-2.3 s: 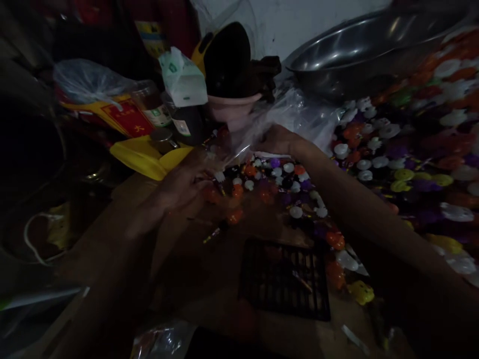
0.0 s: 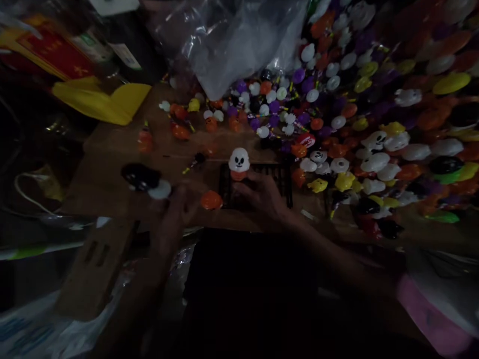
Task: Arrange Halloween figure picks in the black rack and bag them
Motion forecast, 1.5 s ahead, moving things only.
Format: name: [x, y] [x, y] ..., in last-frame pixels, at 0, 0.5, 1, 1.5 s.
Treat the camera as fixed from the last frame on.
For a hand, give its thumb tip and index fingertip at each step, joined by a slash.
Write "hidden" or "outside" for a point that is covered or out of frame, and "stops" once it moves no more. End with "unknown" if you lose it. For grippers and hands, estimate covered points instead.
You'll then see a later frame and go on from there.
white ghost pick: [239, 161] [220, 175] [221, 180] [222, 190]
black-hatted white figure pick: [144, 179] [185, 200] [194, 182] [205, 161]
left hand: [192, 183]/[184, 198] [219, 210]/[206, 222] unknown
right hand: [231, 179]/[229, 179] [215, 188]/[215, 185] [220, 190]/[220, 191] [220, 193]/[219, 193]

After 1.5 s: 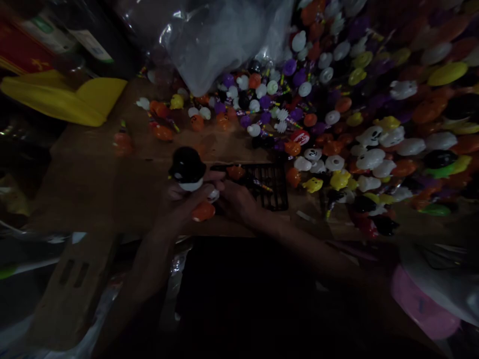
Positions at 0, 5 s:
white ghost pick: [213, 194] [153, 192]
black-hatted white figure pick: [188, 168] [192, 246]
small orange pumpkin pick: [235, 173] [242, 148]
left hand: [215, 183]/[217, 178] [222, 232]/[223, 223]
right hand: [211, 199]/[210, 199] [254, 170]/[253, 162]

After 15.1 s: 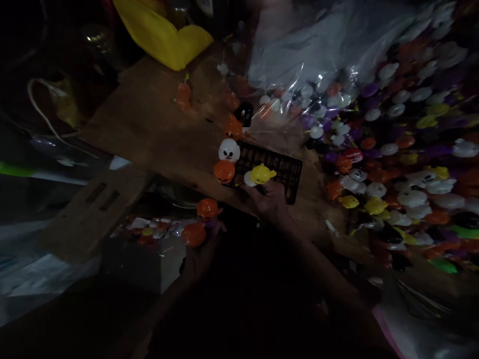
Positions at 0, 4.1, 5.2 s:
yellow figure pick: [260, 176] [239, 188] [239, 188]
orange pumpkin pick: [207, 209] [242, 168] [242, 168]
right hand: [241, 185]/[241, 183] [364, 169]/[352, 168] outside

